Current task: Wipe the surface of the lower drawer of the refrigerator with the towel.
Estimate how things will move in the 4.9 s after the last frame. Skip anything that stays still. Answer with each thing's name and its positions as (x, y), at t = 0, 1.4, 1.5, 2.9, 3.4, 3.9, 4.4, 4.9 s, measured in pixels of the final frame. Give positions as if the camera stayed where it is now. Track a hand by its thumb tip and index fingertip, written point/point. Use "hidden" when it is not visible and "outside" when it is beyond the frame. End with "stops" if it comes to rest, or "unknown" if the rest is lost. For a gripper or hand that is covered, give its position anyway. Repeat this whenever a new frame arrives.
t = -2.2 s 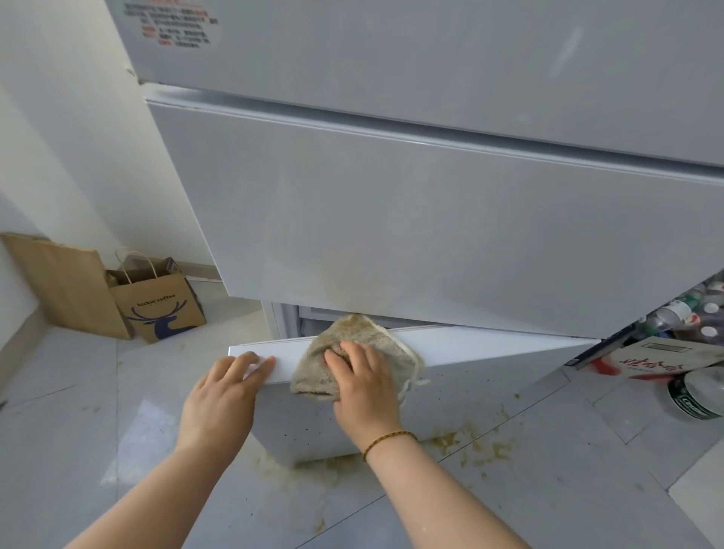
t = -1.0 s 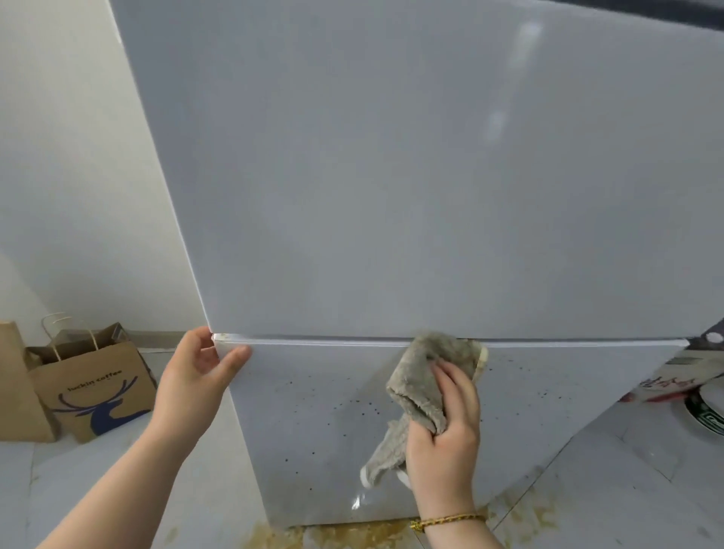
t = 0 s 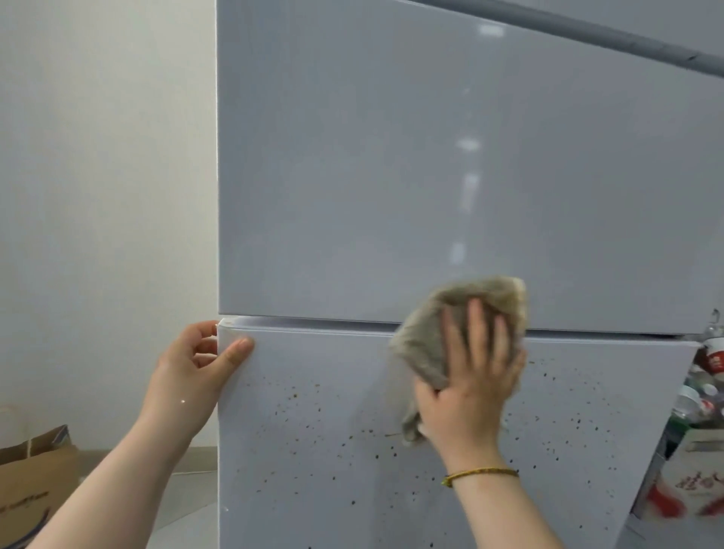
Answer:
grey and yellow towel: (458, 337) (275, 405) (278, 414) (445, 361) (496, 376) (477, 394) (484, 380) (482, 352)
left hand: (244, 330)/(234, 320) (193, 326)/(236, 336) (195, 324)/(233, 336) (227, 330)/(237, 338) (327, 390)/(312, 351) (382, 411)/(360, 367) (404, 403)/(363, 362) (407, 405)/(363, 362)
right hand: (416, 359)/(444, 305) (233, 453)/(219, 396) (244, 454)/(214, 412) (415, 373)/(416, 339) (473, 386)/(481, 351) (454, 405)/(451, 374) (453, 389)/(456, 358) (447, 369)/(457, 329)

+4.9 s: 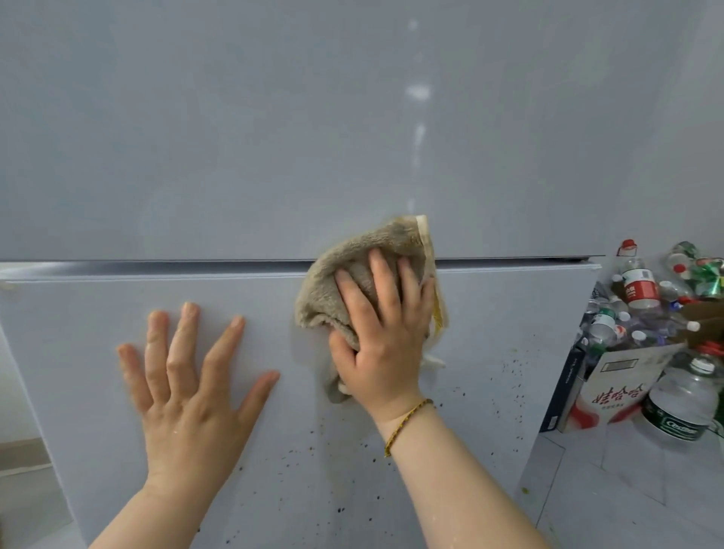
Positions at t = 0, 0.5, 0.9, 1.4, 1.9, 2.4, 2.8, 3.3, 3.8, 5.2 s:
grey and yellow towel: (371, 289) (539, 333) (551, 348) (513, 336) (456, 391) (369, 461) (338, 408) (309, 340) (238, 316) (215, 417)
grey lower refrigerator door: (311, 441) (311, 441) (311, 441) (311, 441) (311, 441) (311, 441) (311, 441) (311, 441) (311, 441) (290, 444)
left hand: (277, 356)/(229, 313) (333, 374)/(315, 328) (342, 376)/(317, 332) (342, 375)/(319, 333) (334, 387)/(317, 338) (304, 413)/(303, 362) (199, 427)/(208, 378) (78, 459)/(24, 408) (21, 440)/(41, 419) (12, 479)/(43, 428)
right hand: (334, 312)/(340, 264) (527, 318)/(560, 308) (543, 333)/(577, 326) (496, 330)/(533, 306) (455, 374)/(485, 366) (352, 483)/(326, 453) (298, 435)/(307, 392) (265, 371)/(274, 314) (196, 358)/(181, 294) (167, 454)/(160, 413)

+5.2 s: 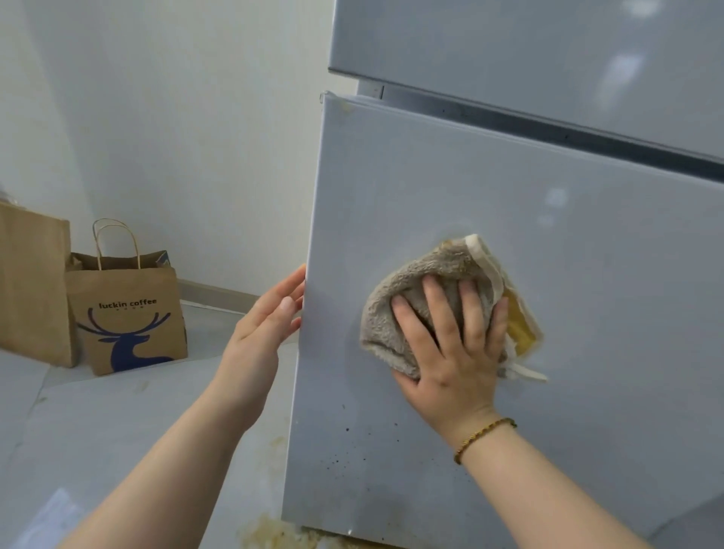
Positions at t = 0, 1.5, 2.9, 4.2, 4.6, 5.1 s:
grey and yellow towel: (448, 308) (434, 418) (535, 498) (625, 515) (659, 489) (570, 507)
grey lower refrigerator door: (509, 362) (458, 321) stops
left hand: (293, 298)/(312, 264) (316, 425)/(295, 392) (385, 493)/(393, 443) (423, 493)/(437, 454) (427, 502)/(449, 467) (415, 502)/(445, 468)
right hand: (392, 326)/(399, 286) (392, 428)/(399, 400) (533, 487)/(580, 499) (645, 511)/(659, 498) (647, 483)/(711, 477) (556, 496)/(609, 495)

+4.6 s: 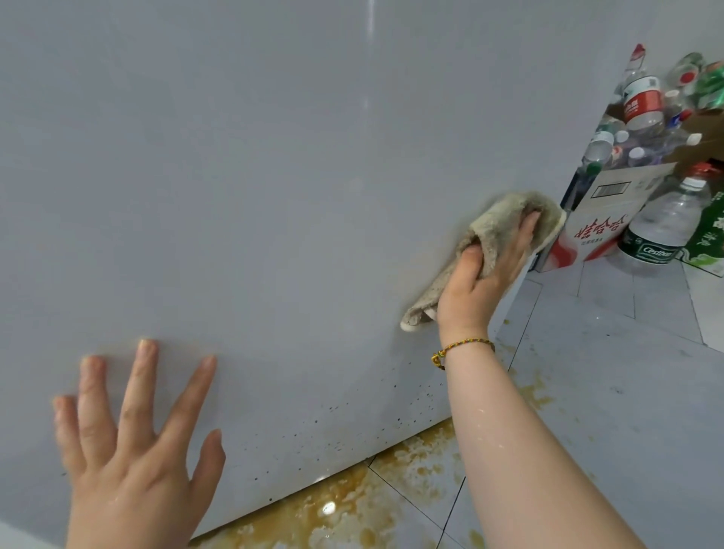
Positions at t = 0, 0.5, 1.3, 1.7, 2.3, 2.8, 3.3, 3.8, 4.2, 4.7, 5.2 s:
grey and yellow towel: (489, 247) (416, 323) (348, 363) (334, 426) (237, 426) (127, 481) (108, 467) (256, 452) (178, 530) (280, 456) (381, 439)
left hand: (219, 422)/(225, 353) (209, 433)/(222, 359) (201, 435)/(199, 367) (128, 469)/(116, 404) outside outside outside outside outside outside/(177, 453) outside/(175, 457)
right hand: (474, 243)/(528, 204) (398, 319)/(449, 285) (310, 379)/(358, 326) (346, 407)/(383, 393) (247, 428)/(188, 424) (125, 495)/(68, 500) (102, 509)/(38, 500) (241, 464)/(214, 457) outside (260, 487)/(271, 433) (390, 430)/(408, 411)

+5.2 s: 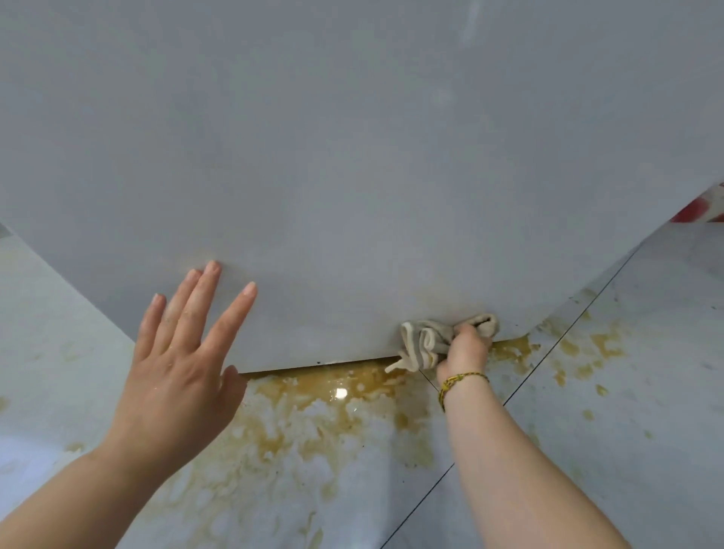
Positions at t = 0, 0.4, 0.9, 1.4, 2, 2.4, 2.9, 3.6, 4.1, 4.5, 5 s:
grey and yellow towel: (439, 340) (465, 337) (535, 311) (371, 356) (145, 421) (170, 431) (217, 396) (210, 436) (283, 422) (258, 389) (338, 329)
left hand: (237, 363)/(250, 283) (258, 349)/(261, 276) (287, 330)/(296, 258) (251, 332)/(254, 267) outside (81, 370)/(79, 383) (214, 353)/(216, 310) (191, 348)/(195, 291) outside/(286, 330) (260, 430)/(243, 366) (246, 364)/(204, 328)
right hand: (453, 333)/(474, 321) (479, 327)/(512, 319) (542, 310)/(588, 292) (391, 347)/(413, 341) (162, 409)/(141, 396) (171, 414)/(150, 396) (185, 408)/(198, 325) (226, 539)/(230, 398) (312, 382)/(276, 368) (329, 325)/(361, 301) (318, 280)/(369, 250)

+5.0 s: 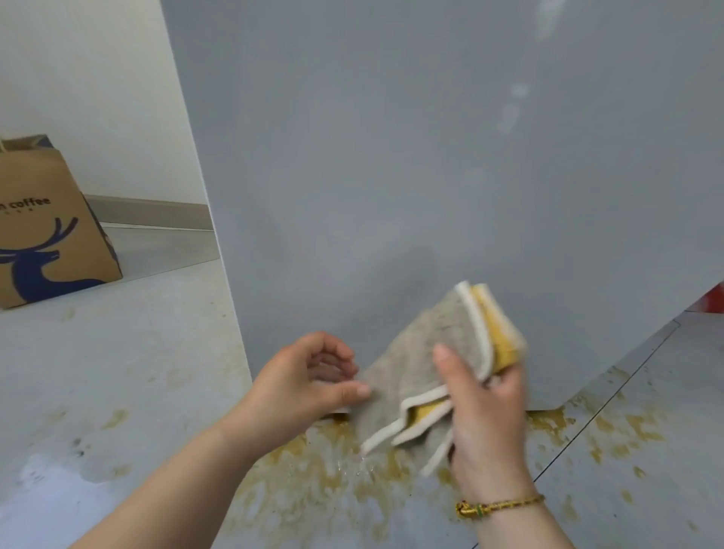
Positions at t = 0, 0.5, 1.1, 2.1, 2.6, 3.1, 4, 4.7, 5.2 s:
grey and yellow towel: (439, 374) (392, 250) (413, 228) (561, 457) (529, 460) (537, 415) outside outside outside
left hand: (379, 391)/(353, 366) (246, 300)/(228, 234) (229, 311)/(232, 237) (415, 346)/(425, 286) (447, 335)/(480, 288) (460, 343)/(461, 282) outside outside outside
right hand: (426, 342)/(460, 327) (364, 257)/(355, 242) (389, 228)/(377, 211) (573, 444)/(542, 400) (548, 448)/(551, 443) (562, 419)/(554, 414) outside outside outside

